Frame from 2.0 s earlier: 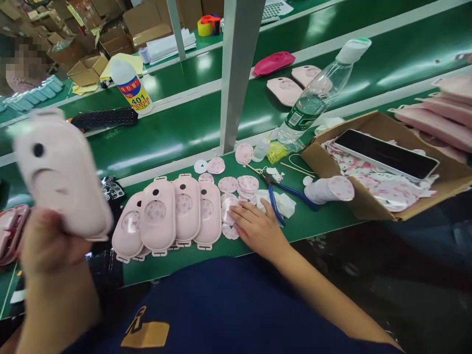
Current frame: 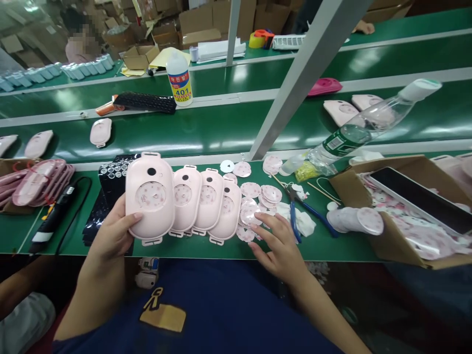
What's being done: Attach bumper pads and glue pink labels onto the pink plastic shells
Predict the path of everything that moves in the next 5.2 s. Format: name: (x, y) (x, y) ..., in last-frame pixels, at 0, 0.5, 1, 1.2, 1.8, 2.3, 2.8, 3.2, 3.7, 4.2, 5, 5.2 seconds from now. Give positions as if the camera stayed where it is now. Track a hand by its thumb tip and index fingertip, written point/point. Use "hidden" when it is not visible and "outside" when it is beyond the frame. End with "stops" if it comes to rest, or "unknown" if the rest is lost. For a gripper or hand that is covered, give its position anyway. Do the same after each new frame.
pink plastic shell: (150, 199) (231, 224) (212, 201) (201, 197) (201, 194) (201, 194) (201, 194) (201, 194) (201, 194) (201, 194) (208, 188) (209, 186)
pink plastic shell: (185, 199) (185, 199) (178, 199) (164, 196) (162, 196) (168, 196) (170, 200) (181, 203) (178, 195) stops
round pink label: (150, 197) (233, 219) (212, 194) (203, 190) (202, 187) (202, 187) (202, 187) (202, 187) (202, 187) (202, 187) (212, 185) (214, 185)
left hand: (146, 208)/(143, 186) (203, 233)/(211, 207) (175, 226)/(186, 201) (164, 222)/(163, 197) (167, 221)/(169, 198) (170, 221)/(172, 199) (161, 206)/(151, 185) (167, 212)/(152, 194) (147, 213)/(142, 197) (148, 208)/(145, 196) unknown
right hand: (254, 240)/(247, 227) (252, 229)/(245, 203) (224, 201)/(228, 186) (209, 196)/(221, 175) (224, 210)/(225, 188) (243, 225)/(241, 209) (235, 230)/(232, 213) (225, 230)/(222, 213) (240, 228)/(238, 212) (267, 221)/(260, 210) (267, 226)/(259, 213) (279, 231)/(273, 219)

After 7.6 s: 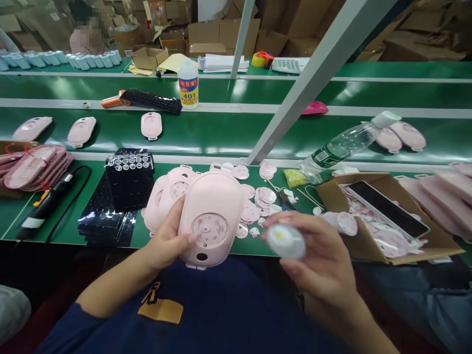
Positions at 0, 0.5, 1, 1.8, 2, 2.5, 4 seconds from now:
pink plastic shell: (210, 219) (217, 215) (220, 216) (178, 192) (203, 201) (208, 195) (203, 199)
round pink label: (209, 230) (216, 238) (218, 240) (177, 190) (205, 194) (211, 190) (206, 193)
small glue bottle with yellow tip: (286, 241) (271, 260) (265, 257) (271, 250) (274, 249) (279, 251) hidden
white tissue: (284, 222) (284, 222) (284, 222) (284, 222) (284, 222) (284, 222) (231, 231)
left hand: (198, 233)/(196, 193) (201, 244)/(200, 203) (199, 247)/(201, 205) (177, 186)/(170, 166) (200, 188)/(195, 166) (209, 189)/(210, 178) unknown
right hand: (277, 251)/(280, 223) (274, 258)/(261, 242) (270, 257)/(254, 241) (265, 255)/(267, 239) (266, 255)/(269, 240) (271, 260)/(273, 240) (283, 240)/(263, 235)

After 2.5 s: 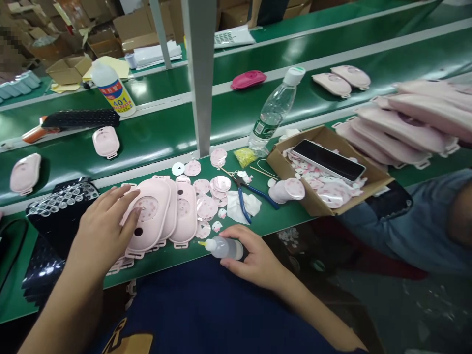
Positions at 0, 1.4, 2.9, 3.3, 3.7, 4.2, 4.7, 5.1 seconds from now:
small glue bottle with yellow tip: (226, 248) hidden (169, 283) (148, 285) (153, 284) (163, 286) (166, 288) (159, 297)
white tissue: (243, 206) (153, 257) (182, 264) (210, 227) (227, 205) stops
right hand: (222, 259)/(220, 238) (167, 266)/(172, 255) (180, 258)/(201, 278) unknown

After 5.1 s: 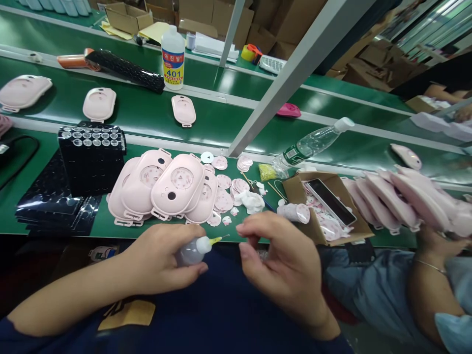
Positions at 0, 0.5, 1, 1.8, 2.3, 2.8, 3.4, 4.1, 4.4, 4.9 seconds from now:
small glue bottle with yellow tip: (192, 253) (191, 251) (192, 252) (193, 254) (195, 251) (195, 252) (195, 249) (188, 262) (192, 253) (189, 249)
left hand: (199, 261)/(202, 248) (200, 264)/(203, 250) (202, 270)/(203, 253) (202, 275)/(206, 252) (207, 272)/(206, 250) (204, 275)/(206, 255) (204, 270)/(206, 251) (184, 258)/(208, 247) (191, 228)/(213, 252) (189, 222)/(211, 248)
right hand: (248, 242)/(242, 238) (232, 233)/(229, 241) (227, 238)/(230, 244) (226, 246)/(227, 251) (226, 238)/(227, 244) (219, 236)/(221, 238) (218, 233)/(221, 236) (221, 230)/(224, 232) (223, 225)/(222, 225) (226, 228)/(221, 225)

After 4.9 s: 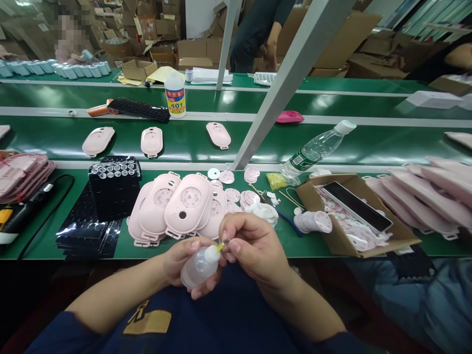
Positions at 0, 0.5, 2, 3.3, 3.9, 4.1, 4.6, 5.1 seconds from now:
small glue bottle with yellow tip: (201, 267) (203, 265) (184, 264) (155, 246) (162, 250) (162, 249) (162, 249) (167, 250)
left hand: (198, 240)/(222, 265) (201, 240)/(222, 264) (186, 238)/(202, 263) (137, 238)/(169, 236) (141, 247)/(172, 239) (144, 244)/(172, 238) (140, 244)/(173, 239) (148, 240)/(180, 240)
right hand: (228, 245)/(226, 242) (226, 237)/(230, 240) (239, 232)/(233, 230) (275, 233)/(274, 234) (287, 244)/(284, 242) (285, 246)/(282, 244) (285, 243)/(279, 245) (272, 247)/(280, 247)

